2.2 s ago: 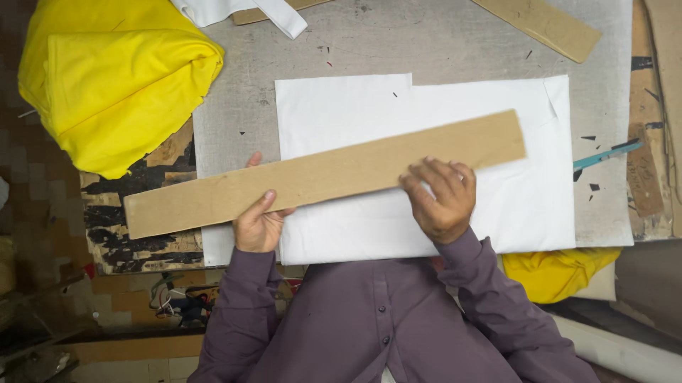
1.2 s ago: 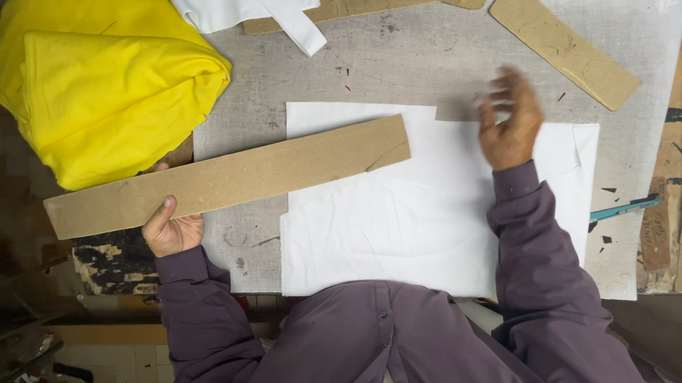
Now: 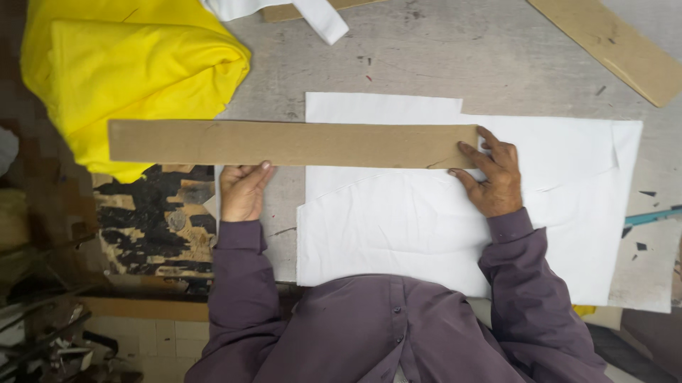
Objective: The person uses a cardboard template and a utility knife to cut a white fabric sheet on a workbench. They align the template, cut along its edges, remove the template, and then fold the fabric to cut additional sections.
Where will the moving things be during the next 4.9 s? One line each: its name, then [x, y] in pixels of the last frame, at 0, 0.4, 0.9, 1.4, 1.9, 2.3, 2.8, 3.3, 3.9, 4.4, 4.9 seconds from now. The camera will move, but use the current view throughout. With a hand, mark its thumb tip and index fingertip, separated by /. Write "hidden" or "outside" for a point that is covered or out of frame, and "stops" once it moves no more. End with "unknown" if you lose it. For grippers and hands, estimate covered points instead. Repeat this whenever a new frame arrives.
long plain cardboard template: [293, 144] [298, 140] [289, 145] [300, 140] [300, 140] [300, 140] [300, 140] [300, 140] [295, 135] [291, 137] [310, 138]
short cardboard template with red label and writing: hidden hidden hidden hidden outside outside outside [648, 77] [377, 145] [379, 147] [394, 148]
left hand: [265, 165]/[257, 150] [285, 164]/[270, 172] [318, 166]/[311, 136] [316, 164]/[305, 138] [315, 163]/[305, 137] [312, 163]/[301, 138] [315, 164]/[304, 139] [318, 161]/[312, 132] [302, 161]/[285, 127] [291, 164]/[292, 126] [302, 163]/[308, 129]
right hand: [450, 175]/[461, 145] [455, 169]/[466, 144] [489, 160]/[502, 133] outside outside outside outside outside/[678, 156] [420, 156]/[409, 144] [461, 173]/[491, 117] [474, 172]/[499, 124]

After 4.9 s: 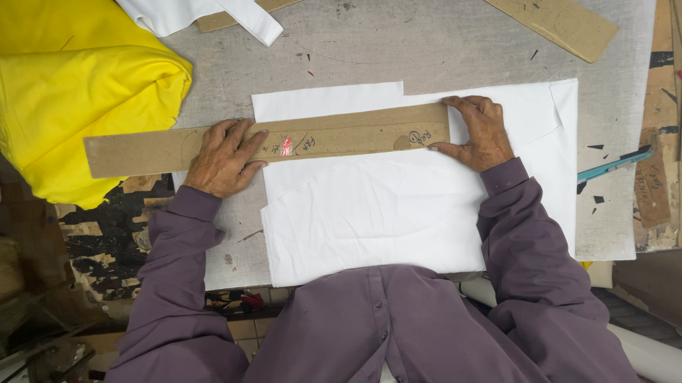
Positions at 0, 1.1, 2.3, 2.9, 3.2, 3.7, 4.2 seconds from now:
long plain cardboard template: [264, 141] [277, 139] [274, 136] [273, 134] [272, 134] [282, 132] [284, 131]
short cardboard template with red label and writing: [350, 139] [355, 137] [363, 132] stops
left hand: [262, 167]/[262, 133] [263, 164]/[246, 123] [270, 160]/[266, 131] [270, 157]/[266, 129] [269, 155]/[261, 124] [262, 150]/[260, 123] [264, 150]/[263, 124]
right hand: [432, 152]/[447, 102] [439, 152]/[452, 101] [442, 145]/[453, 113] [442, 143]/[454, 112] [445, 138]/[456, 106] [451, 130]/[457, 111] [449, 134]/[456, 112]

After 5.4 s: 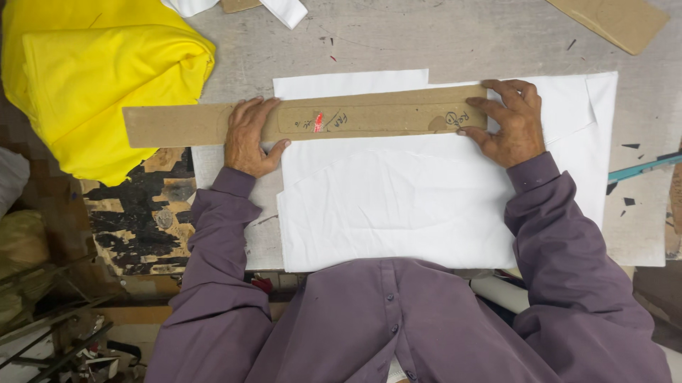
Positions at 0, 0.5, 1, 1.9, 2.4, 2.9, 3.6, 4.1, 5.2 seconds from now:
short cardboard template with red label and writing: [382, 119] [484, 71] [668, 72] stops
teal utility knife: [644, 168] [644, 168] [654, 170] [514, 105] [450, 49] [303, 89] [282, 92] [397, 68] [505, 148]
left hand: [285, 142]/[275, 102] [286, 145]/[284, 115] [290, 141]/[285, 116] [295, 141]/[301, 125] [294, 140]/[301, 120] [296, 142]/[303, 120] [302, 141]/[299, 130] [300, 141]/[299, 124] [268, 132]/[290, 112]
right hand: [461, 134]/[471, 99] [604, 96]/[597, 100] [663, 199]/[656, 165] [531, 104]/[524, 101] [490, 67]/[493, 40] [373, 96]/[362, 84] [292, 104]/[281, 97] [392, 104]/[377, 93] [514, 133]/[516, 122]

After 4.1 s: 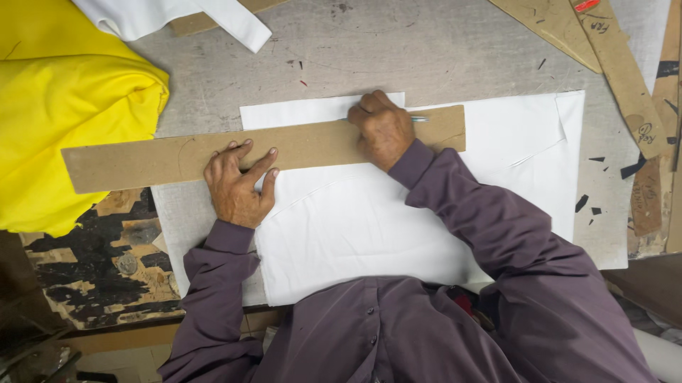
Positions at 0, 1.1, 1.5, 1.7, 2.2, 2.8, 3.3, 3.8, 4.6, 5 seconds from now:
teal utility knife: [384, 119] [497, 178] [328, 188] [288, 176] [288, 173] [428, 166] [500, 160] [511, 163] [477, 131] [472, 144]
left hand: [276, 171]/[274, 154] [241, 165]/[263, 143] [234, 149]/[279, 131] [250, 161]/[281, 133] [235, 162]/[278, 138] [353, 135]/[378, 127] [376, 149]/[437, 128] [403, 157]/[440, 133] [430, 160]/[455, 122] [429, 160]/[453, 123]
right hand: [371, 128]/[354, 118] [492, 155]/[494, 144] [313, 186]/[297, 180] [271, 174]/[256, 171] [279, 179]/[264, 170] [407, 165]/[391, 159] [470, 162]/[454, 153] [493, 160]/[488, 151] [464, 127]/[467, 113] [462, 141]/[464, 124]

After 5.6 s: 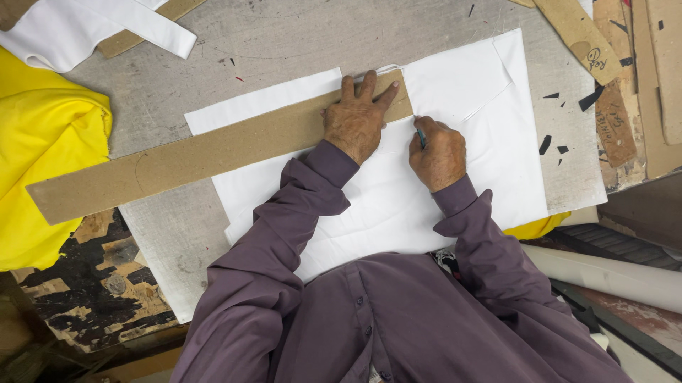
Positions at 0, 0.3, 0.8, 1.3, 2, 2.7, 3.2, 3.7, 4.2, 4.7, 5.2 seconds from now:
long plain cardboard template: [220, 150] [220, 150] [232, 141] [211, 94] [176, 90] stops
teal utility knife: [421, 136] [424, 134] [436, 146] [447, 140] [218, 164] [215, 165] [229, 202] [249, 219] [433, 160] [439, 160] [439, 158]
wide white fabric strip: hidden hidden hidden [305, 122] [305, 122] [305, 122] [305, 122] [305, 122] [305, 121] [306, 122] [275, 141]
left hand: [382, 128]/[396, 86] [354, 146]/[352, 96] [201, 184]/[171, 135] [146, 130]/[131, 123] [182, 131]/[192, 112] [217, 126]/[230, 125] [224, 127]/[233, 126] [220, 141]/[211, 127] [230, 152]/[204, 120] [218, 144]/[214, 140] [232, 133]/[203, 124]
right hand: [418, 136]/[417, 122] [420, 136]/[419, 121] [424, 128]/[423, 117] [438, 123]/[438, 111] [206, 156]/[202, 135] [205, 159]/[206, 141] [217, 189]/[219, 174] [230, 199]/[226, 184] [421, 156]/[430, 139] [430, 152]/[438, 140] [428, 150]/[437, 140]

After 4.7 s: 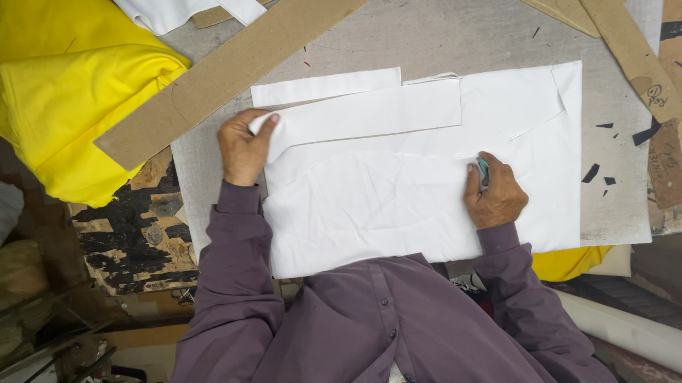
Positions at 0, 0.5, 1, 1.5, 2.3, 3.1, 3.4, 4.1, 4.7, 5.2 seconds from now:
long plain cardboard template: [237, 66] [237, 66] [237, 66] [268, 47] [298, 142] [645, 25] [654, 41] stops
teal utility knife: [483, 173] [483, 172] [484, 169] [483, 171] [452, 120] [634, 77] [602, 138] [594, 119] [592, 112] [581, 109]
large white fabric sheet: [421, 170] [421, 170] [421, 170] [421, 170] [421, 170] [421, 170] [422, 183] [413, 182] [416, 181] [419, 179]
wide white fabric strip: [362, 115] [327, 128] outside outside stops
narrow white fabric strip: [327, 86] [327, 86] [327, 86] [327, 86] [327, 86] [337, 86] [207, 225] hidden hidden hidden
left hand: [277, 122]/[274, 119] [293, 113]/[268, 102] outside [237, 114]/[208, 62] [279, 152]/[285, 133] [303, 108]/[295, 98] [197, 244]/[200, 242] [287, 214]/[263, 202] [286, 203]/[262, 188] [279, 183]/[274, 189]
right hand: [475, 164]/[485, 153] [474, 162]/[484, 153] [474, 160]/[485, 154] [474, 161]/[484, 151] [435, 120]/[441, 107] [618, 86]/[633, 72] [571, 138]/[592, 130] [562, 126]/[582, 120] [560, 124]/[580, 119] [575, 106]/[584, 112]

